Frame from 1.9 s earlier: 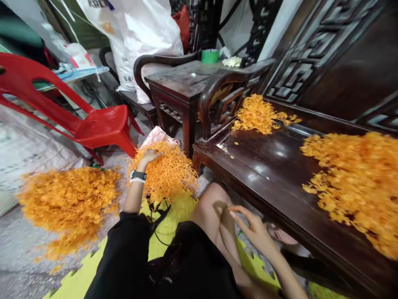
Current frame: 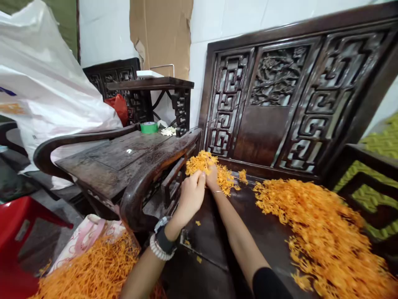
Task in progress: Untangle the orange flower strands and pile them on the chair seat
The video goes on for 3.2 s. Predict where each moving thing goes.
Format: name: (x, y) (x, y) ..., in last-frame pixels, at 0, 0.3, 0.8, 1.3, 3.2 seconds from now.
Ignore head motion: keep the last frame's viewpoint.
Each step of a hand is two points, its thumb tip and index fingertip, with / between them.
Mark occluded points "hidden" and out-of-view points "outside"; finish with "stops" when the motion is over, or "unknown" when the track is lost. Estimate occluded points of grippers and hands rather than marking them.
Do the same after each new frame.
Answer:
tangled bunch of orange flower strands: (203, 165) (202, 156) (205, 128) (219, 200) hidden
left hand: (201, 172)/(201, 183) (195, 148)/(197, 160) (187, 89)/(198, 107) (186, 139)/(195, 159) unknown

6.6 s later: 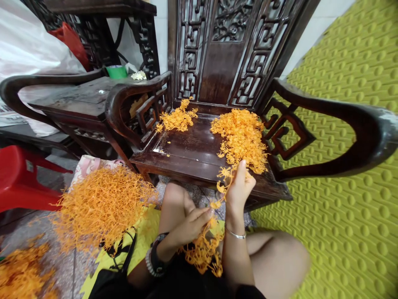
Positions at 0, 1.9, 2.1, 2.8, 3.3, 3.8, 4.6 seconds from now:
tangled bunch of orange flower strands: (208, 233) hidden (210, 220) (215, 254) (204, 234) (204, 226) (190, 255)
right hand: (247, 160)/(241, 182) (249, 165)/(241, 145) (224, 173)/(241, 149) (371, 160)/(317, 197) (236, 138)/(246, 146) (220, 159)/(200, 160) outside/(348, 163)

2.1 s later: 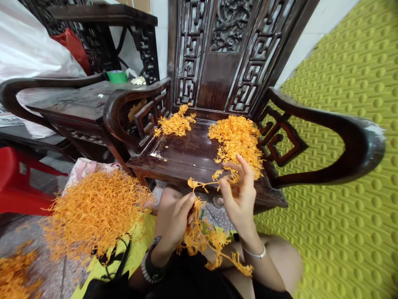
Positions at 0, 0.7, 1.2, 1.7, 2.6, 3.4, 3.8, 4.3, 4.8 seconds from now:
tangled bunch of orange flower strands: (204, 228) (208, 265) (198, 243) (198, 234) (183, 265) (204, 227) (202, 216) (206, 247) (153, 200)
left hand: (197, 193)/(196, 206) (209, 247)/(205, 267) (192, 202)/(194, 212) (206, 202)/(194, 214) (194, 221)/(185, 238) (201, 203)/(201, 210) (220, 213)/(215, 206) (206, 206)/(212, 234) (166, 184)/(160, 214)
right hand: (219, 180)/(236, 156) (352, 173)/(306, 207) (232, 145)/(242, 153) (215, 166)/(195, 167) (383, 144)/(336, 173) (227, 158)/(234, 171) (211, 177)/(221, 199) (234, 198)/(231, 226) (237, 246)/(237, 260)

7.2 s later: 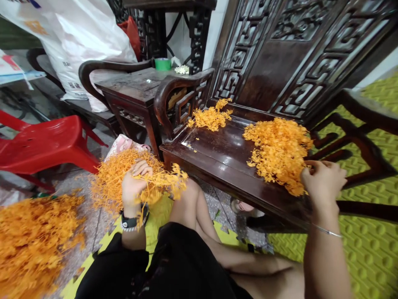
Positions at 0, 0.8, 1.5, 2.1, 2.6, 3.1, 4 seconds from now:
tangled bunch of orange flower strands: (159, 183) (207, 226) (239, 197) (237, 212) (274, 233) (291, 226) (266, 208)
left hand: (141, 163)/(133, 164) (186, 159)/(186, 188) (237, 205)/(237, 204) (229, 200)/(236, 189) (237, 210)/(249, 227) (259, 216)/(258, 210) (255, 213)/(242, 211)
right hand: (304, 167)/(303, 163) (218, 198)/(220, 202) (249, 191)/(249, 178) (237, 215)/(243, 223) (329, 246)/(291, 256) (317, 231)/(272, 232) (270, 211)/(261, 212)

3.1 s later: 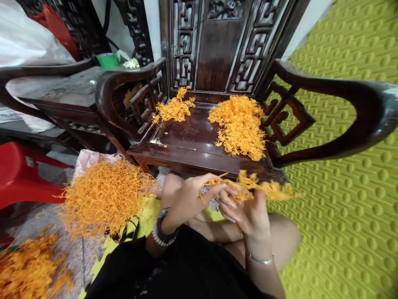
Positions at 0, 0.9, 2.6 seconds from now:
tangled bunch of orange flower strands: (246, 188) (230, 179) (225, 223)
left hand: (221, 188)/(222, 183) (221, 186)/(213, 188) (229, 198)/(209, 213)
right hand: (261, 185)/(234, 198) (233, 180)/(228, 183) (240, 200)/(246, 219)

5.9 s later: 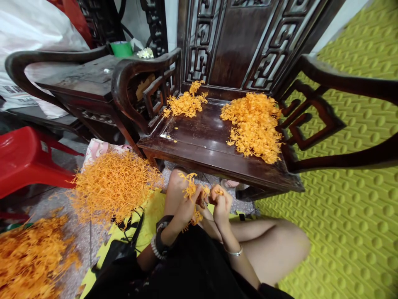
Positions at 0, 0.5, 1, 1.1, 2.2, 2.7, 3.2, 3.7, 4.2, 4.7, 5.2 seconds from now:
tangled bunch of orange flower strands: (195, 197) (196, 196) (182, 188) (193, 206) (204, 206) (214, 217) (213, 237) (202, 203) (204, 193) (245, 189) (256, 199)
left hand: (203, 186)/(201, 191) (202, 188)/(197, 192) (195, 179)/(195, 173) (196, 181)/(198, 184) (210, 190)/(215, 185) (224, 200)/(217, 214) (214, 210)/(202, 227) (197, 167)/(204, 182) (186, 148)/(188, 161) (196, 170)/(207, 184) (221, 195)/(210, 214)
right hand: (213, 190)/(214, 200) (211, 198)/(212, 212) (257, 161)/(250, 170) (271, 132)/(273, 141) (206, 169)/(202, 165) (245, 161)/(245, 186) outside/(352, 175) (261, 122)/(269, 128) (211, 187)/(207, 160) unknown

